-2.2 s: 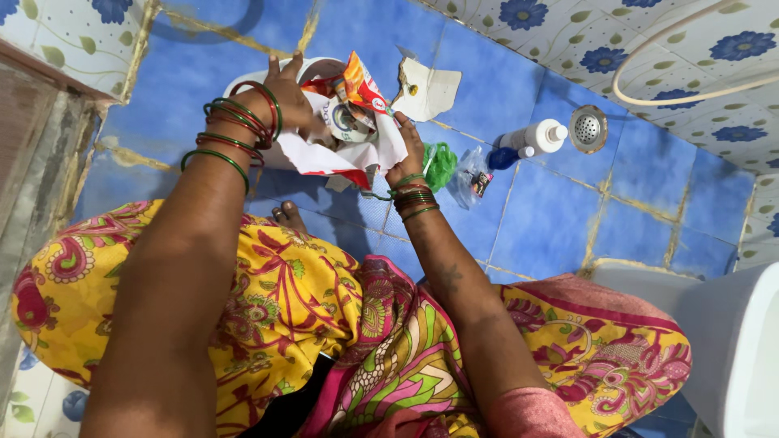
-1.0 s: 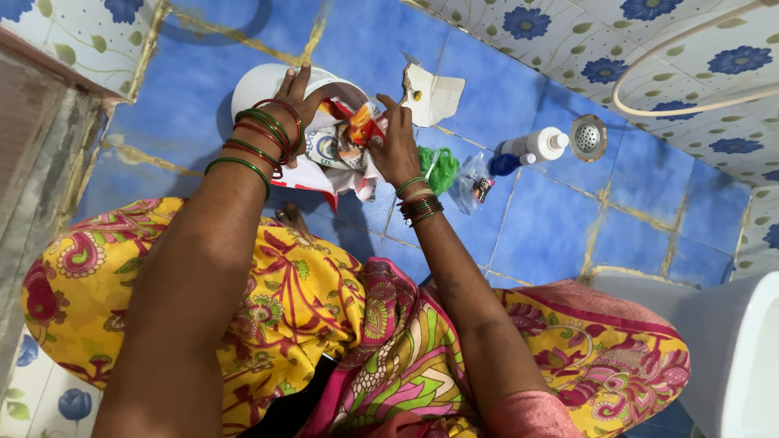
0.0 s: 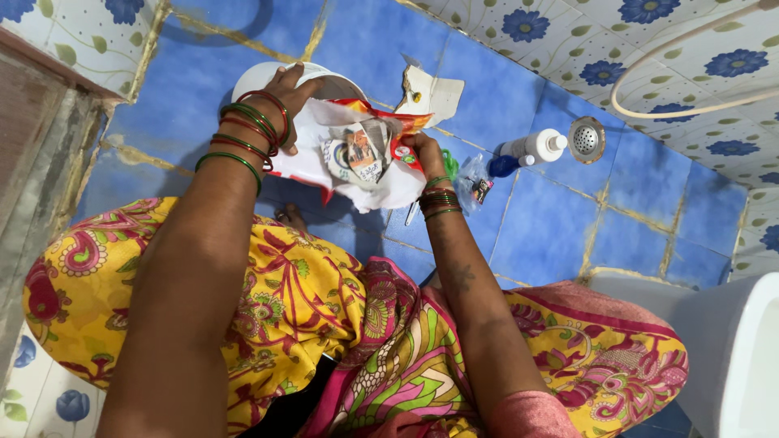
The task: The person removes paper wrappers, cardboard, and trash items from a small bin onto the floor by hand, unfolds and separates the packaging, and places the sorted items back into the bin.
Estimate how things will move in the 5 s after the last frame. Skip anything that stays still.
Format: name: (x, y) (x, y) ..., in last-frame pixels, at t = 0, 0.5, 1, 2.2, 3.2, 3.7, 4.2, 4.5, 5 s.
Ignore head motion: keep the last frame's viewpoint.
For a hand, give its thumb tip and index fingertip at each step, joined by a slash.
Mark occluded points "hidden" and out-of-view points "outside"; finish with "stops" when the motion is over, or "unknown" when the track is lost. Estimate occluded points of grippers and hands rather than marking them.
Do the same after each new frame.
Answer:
small white plastic bin: (295, 109) (298, 113) (300, 109) (312, 119) (240, 198) stops
red and white wrapper with newspaper inside: (351, 152) (345, 142) (334, 146) (322, 147) (318, 106) (297, 95) (293, 108) stops
left hand: (287, 154)/(323, 80) (303, 134)/(313, 95) (294, 120)/(330, 89) (297, 113)/(308, 98) (268, 88)/(253, 73) (256, 92)/(205, 69) (209, 67)/(187, 55) (197, 66)/(195, 69) (235, 88)/(225, 56)
right hand: (410, 139)/(406, 138) (398, 125)/(406, 125) (372, 127)/(371, 125) (347, 132)/(340, 118) (350, 168)/(336, 157) (365, 158)/(347, 138) (363, 140)/(348, 123) (370, 150)/(359, 103) (362, 142)/(345, 100)

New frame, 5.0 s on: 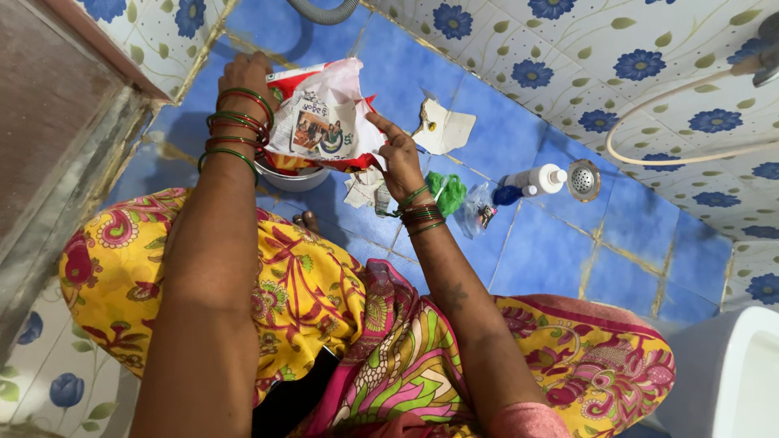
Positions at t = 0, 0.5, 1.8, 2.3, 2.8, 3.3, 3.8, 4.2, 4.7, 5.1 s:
red and white wrapper with newspaper inside: (319, 119) (317, 109) (308, 113) (312, 115) (310, 118) (292, 123) (292, 132) (296, 133) (293, 131) (299, 122)
left hand: (270, 97)/(266, 70) (260, 71)/(257, 76) (262, 92)/(253, 102) (265, 96)/(250, 95) (271, 105)/(270, 93) (250, 115)/(255, 104) (270, 111)/(267, 103) (264, 116)/(258, 103) (261, 147)/(259, 139) (280, 165)/(278, 155)
right hand: (379, 154)/(367, 116) (385, 158)/(375, 120) (361, 129)/(362, 117) (361, 142)/(365, 129) (344, 137)/(346, 122) (331, 143)/(333, 129) (325, 150)/(327, 149) (332, 141)/(332, 130) (310, 158)/(313, 137) (312, 161)/(315, 140)

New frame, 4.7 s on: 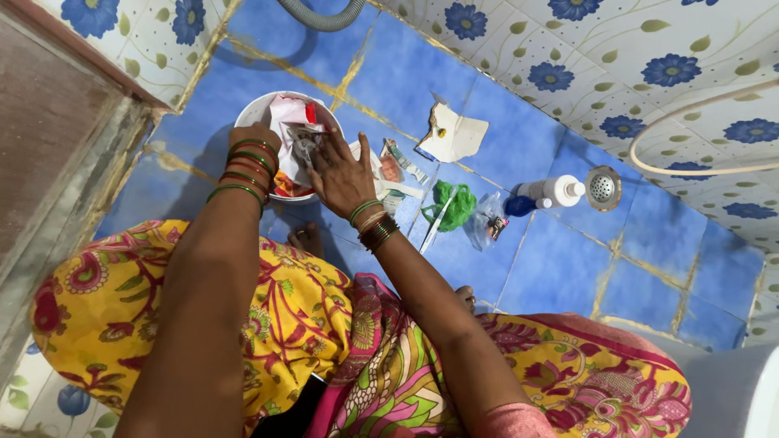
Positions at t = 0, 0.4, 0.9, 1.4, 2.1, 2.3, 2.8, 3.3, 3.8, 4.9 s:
small white plastic bin: (288, 147) (288, 147) (288, 147) (287, 151) (288, 157) (297, 170) (318, 184) (322, 187) (317, 181) (315, 180)
red and white wrapper with newspaper inside: (296, 144) (301, 136) (292, 140) (324, 185) stops
left hand: (266, 155)/(264, 147) (283, 176)/(282, 165) (268, 176)/(267, 166) (292, 124)/(289, 118) (271, 136)/(276, 98) (274, 153)/(273, 112) (292, 160)/(301, 117) (309, 166)/(305, 124) (303, 139)/(309, 130) (298, 135)/(306, 126)
right hand: (313, 172)/(316, 149) (314, 175)/(318, 152) (315, 175)/(316, 156) (388, 165)/(387, 157) (386, 229)/(377, 217) (403, 217)/(394, 215) (441, 223)/(433, 211) (388, 202)/(383, 188) (330, 185)/(337, 161) (462, 160)/(465, 144)

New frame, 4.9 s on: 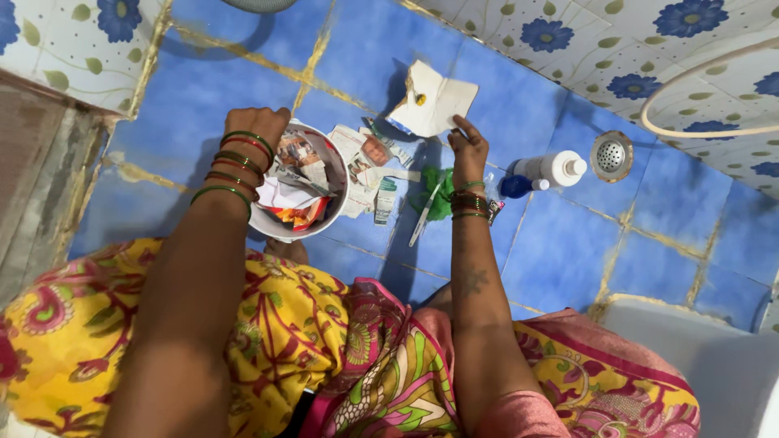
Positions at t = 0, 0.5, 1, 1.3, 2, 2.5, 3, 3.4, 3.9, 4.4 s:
torn white cardboard piece: (432, 101) (355, 90) (357, 83) (398, 101) (294, 130) (306, 132) (304, 127) (322, 121) (309, 125) hidden
left hand: (270, 132)/(277, 120) (278, 129)/(275, 112) (276, 127)/(276, 114) (312, 134)/(309, 128) (293, 170)/(299, 137) (288, 173)/(295, 160) (285, 160)/(292, 147) (289, 159)/(299, 129) (284, 136)/(287, 98) (282, 119)/(280, 115)
right hand: (453, 136)/(455, 118) (409, 108)/(402, 91) (391, 117)/(390, 92) (413, 110)/(431, 72) (311, 138)/(295, 125) (308, 133)/(296, 121) (311, 144)/(303, 126) (326, 150)/(316, 119) (316, 158)/(318, 99) (319, 129)/(327, 125)

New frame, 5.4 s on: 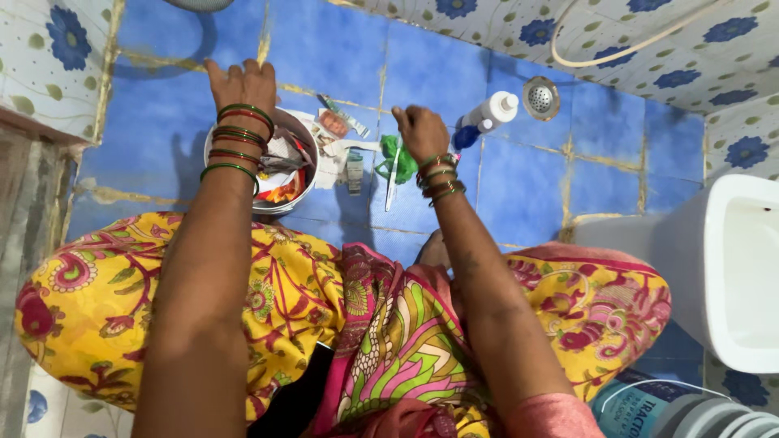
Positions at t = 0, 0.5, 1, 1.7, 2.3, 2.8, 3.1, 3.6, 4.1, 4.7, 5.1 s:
torn newspaper scrap: (312, 127) (312, 127) (312, 127) (312, 127) (300, 122) (297, 129) (300, 117) (246, 81) hidden hidden hidden
left hand: (269, 100)/(262, 78) (223, 74)/(243, 45) (243, 156)/(270, 133) (273, 170)/(284, 147) (272, 170)/(284, 139) (278, 174)/(279, 119) (260, 152)/(260, 121) (239, 106)/(238, 97) (241, 115)/(238, 96) (265, 124)/(255, 123) (206, 152)/(175, 75)
right hand: (392, 113)/(402, 127) (357, 207)/(344, 201) (341, 199)/(321, 181) (314, 142)/(298, 124) (317, 143)/(308, 129) (307, 133)/(299, 113) (314, 114)/(313, 112) (273, 87)/(272, 82) (244, 126)/(240, 101) (427, 127)/(424, 143) (395, 193)/(390, 181)

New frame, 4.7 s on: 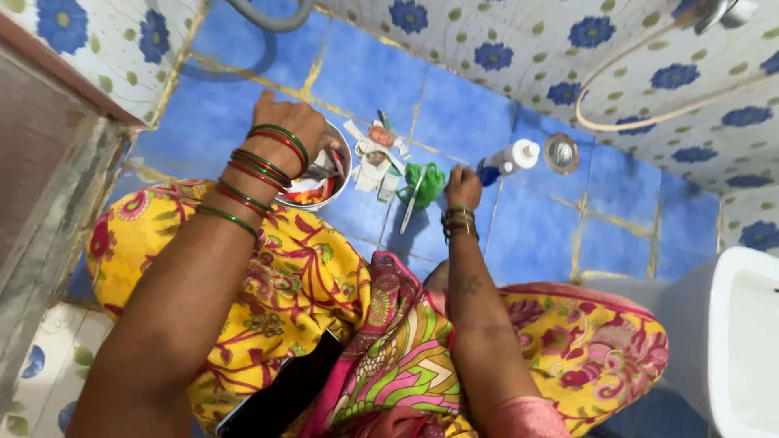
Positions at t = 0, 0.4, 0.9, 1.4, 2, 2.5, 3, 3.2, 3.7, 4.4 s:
black smartphone: (285, 388) (285, 388) (285, 388) (285, 388) (305, 377) (306, 372) (299, 353) (300, 355) (167, 350) (167, 342)
left hand: (318, 138)/(309, 137) (272, 151)/(261, 86) (166, 315)/(168, 293) (174, 387)/(178, 378) (309, 435)/(307, 350) (314, 417)/(311, 346) (294, 346)/(303, 332) (302, 364)/(306, 328) (222, 367)/(138, 330) (191, 356)/(130, 307)
right hand: (456, 164)/(451, 179) (417, 221)/(413, 210) (415, 220)/(412, 212) (427, 225)/(423, 215) (435, 228)/(433, 219) (424, 219)/(420, 211) (416, 222)/(414, 212) (418, 220)/(415, 211) (423, 224)/(419, 214) (421, 226)/(417, 215)

